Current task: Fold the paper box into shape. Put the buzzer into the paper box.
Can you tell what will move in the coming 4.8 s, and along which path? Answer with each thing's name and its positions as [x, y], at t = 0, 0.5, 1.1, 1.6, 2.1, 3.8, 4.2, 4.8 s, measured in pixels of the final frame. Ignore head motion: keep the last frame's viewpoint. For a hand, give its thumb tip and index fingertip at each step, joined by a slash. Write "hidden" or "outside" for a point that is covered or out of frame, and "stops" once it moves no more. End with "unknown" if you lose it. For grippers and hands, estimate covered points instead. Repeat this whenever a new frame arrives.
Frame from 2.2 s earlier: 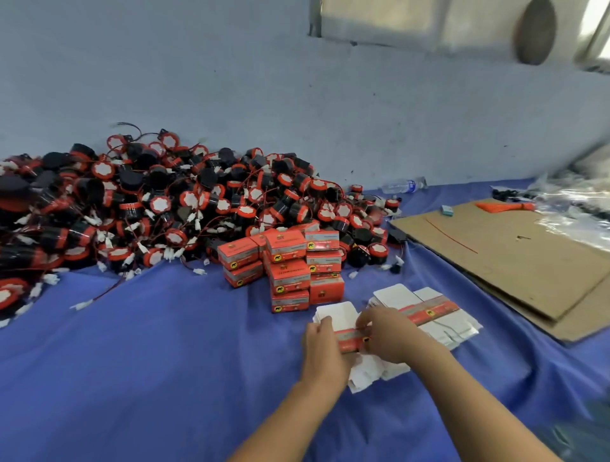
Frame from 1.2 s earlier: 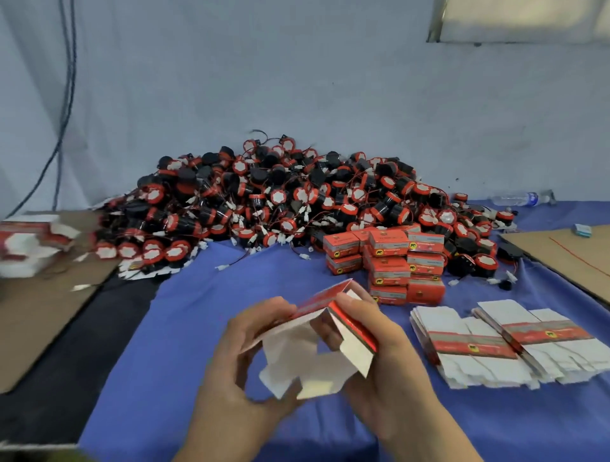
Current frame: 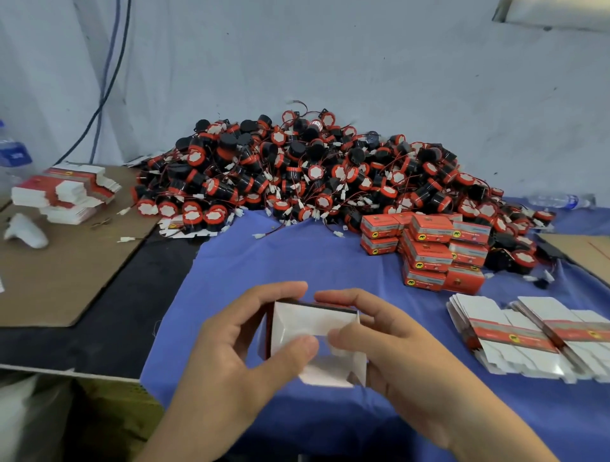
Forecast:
red and white paper box: [315, 343] [307, 341] [312, 355] [314, 354] [327, 335] [342, 358] [333, 321] hidden
left hand: [317, 350]/[304, 290] [307, 338]/[289, 289] [331, 367]/[335, 319] [330, 358]/[326, 316] [313, 333]/[329, 310] [370, 422]/[342, 315] [336, 357]/[315, 317] [290, 246]/[293, 237]
right hand: [326, 336]/[310, 305] [339, 338]/[330, 293] [336, 340]/[330, 311] [341, 338]/[362, 335] [337, 356]/[359, 315] [329, 372]/[357, 294] [342, 341]/[345, 310] [340, 253]/[336, 247]

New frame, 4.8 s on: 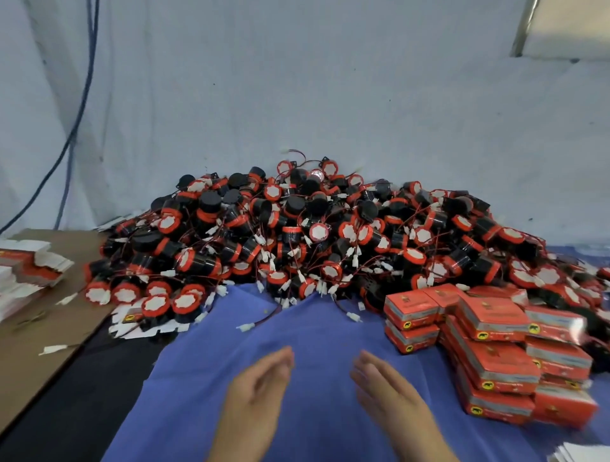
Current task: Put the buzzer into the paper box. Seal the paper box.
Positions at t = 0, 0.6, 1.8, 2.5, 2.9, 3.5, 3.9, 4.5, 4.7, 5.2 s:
black and red wired buzzer: [306, 288] [302, 283] outside outside outside hidden hidden hidden hidden hidden
left hand: [287, 364]/[290, 348] [311, 284]/[303, 272] outside outside outside outside outside outside outside outside
right hand: [364, 368]/[356, 356] [316, 293]/[310, 273] outside outside outside outside outside outside outside outside

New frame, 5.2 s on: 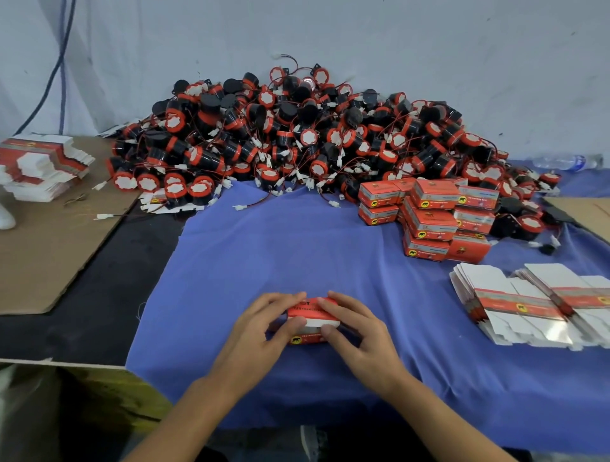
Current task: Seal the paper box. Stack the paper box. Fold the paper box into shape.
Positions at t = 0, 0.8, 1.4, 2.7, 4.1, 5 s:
red and white paper box: [313, 322] [313, 320] [312, 319] [382, 211] [386, 219] [386, 219]
red and white paper box: [516, 306] [516, 306] [516, 306] [516, 306] [477, 274] [329, 293]
left hand: [300, 316]/[303, 292] [300, 334]/[305, 308] [290, 346]/[285, 302] [378, 221]/[383, 210] [484, 283]/[492, 249] [318, 327]/[297, 250]
right hand: [326, 324]/[321, 296] [328, 330]/[316, 310] [350, 373]/[327, 318] [372, 224]/[395, 210] [499, 259]/[503, 270] [360, 242]/[328, 250]

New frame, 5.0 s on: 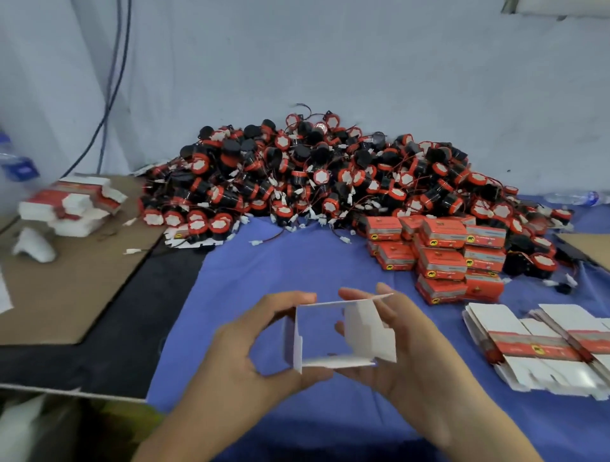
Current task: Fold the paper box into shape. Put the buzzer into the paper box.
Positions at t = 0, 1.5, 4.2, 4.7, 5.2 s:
red and white paper box: [338, 333] [306, 366] [328, 352] [326, 344] [325, 339]
left hand: [328, 369]/[309, 294] [289, 362]/[290, 329] [327, 388]/[310, 337] unknown
right hand: [366, 288]/[337, 294] [335, 377]/[317, 325] [298, 419]/[336, 299] unknown

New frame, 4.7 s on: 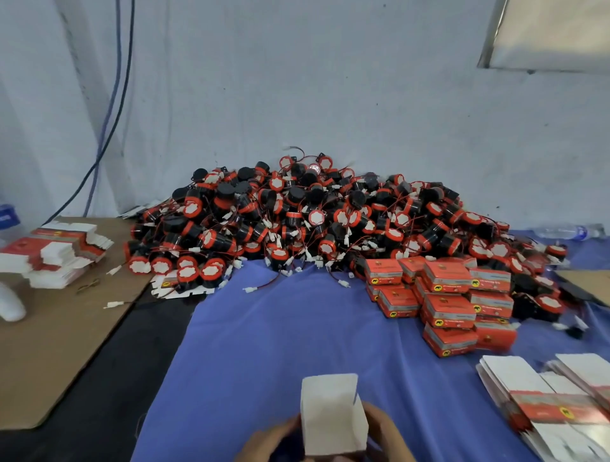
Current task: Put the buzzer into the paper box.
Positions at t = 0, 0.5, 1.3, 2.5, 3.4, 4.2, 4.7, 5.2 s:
red and white paper box: [336, 422] [331, 408] hidden [343, 430] [330, 418] [334, 425] [342, 421] [340, 425]
black and red wired buzzer: [278, 257] [278, 257] [277, 250] [336, 419] hidden hidden hidden hidden

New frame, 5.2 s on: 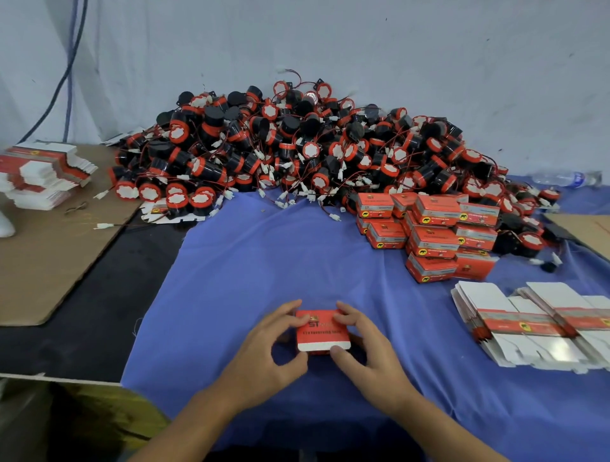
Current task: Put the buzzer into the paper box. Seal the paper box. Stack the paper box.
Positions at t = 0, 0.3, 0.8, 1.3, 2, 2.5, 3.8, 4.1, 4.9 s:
red and white paper box: [321, 331] [320, 334] [318, 334] [317, 333] [367, 235] [389, 239] [389, 216] stops
red and white paper box: [519, 324] [519, 324] [519, 324] [519, 324] [519, 324] [519, 324] [519, 324] [499, 324] [495, 306]
left hand: [303, 351]/[309, 320] [301, 337]/[309, 311] [303, 344]/[309, 315] [289, 334]/[290, 343] [352, 242]/[356, 238] [376, 227]/[372, 220] [381, 222]/[387, 209] [496, 286]/[506, 268] [524, 335]/[499, 269]
right hand: [334, 348]/[334, 317] [332, 339]/[330, 310] [334, 343]/[327, 316] [354, 379]/[326, 348] [361, 262]/[381, 230] [381, 254]/[386, 228] [389, 248]/[394, 223] [514, 295]/[500, 266] [507, 295]/[532, 300]

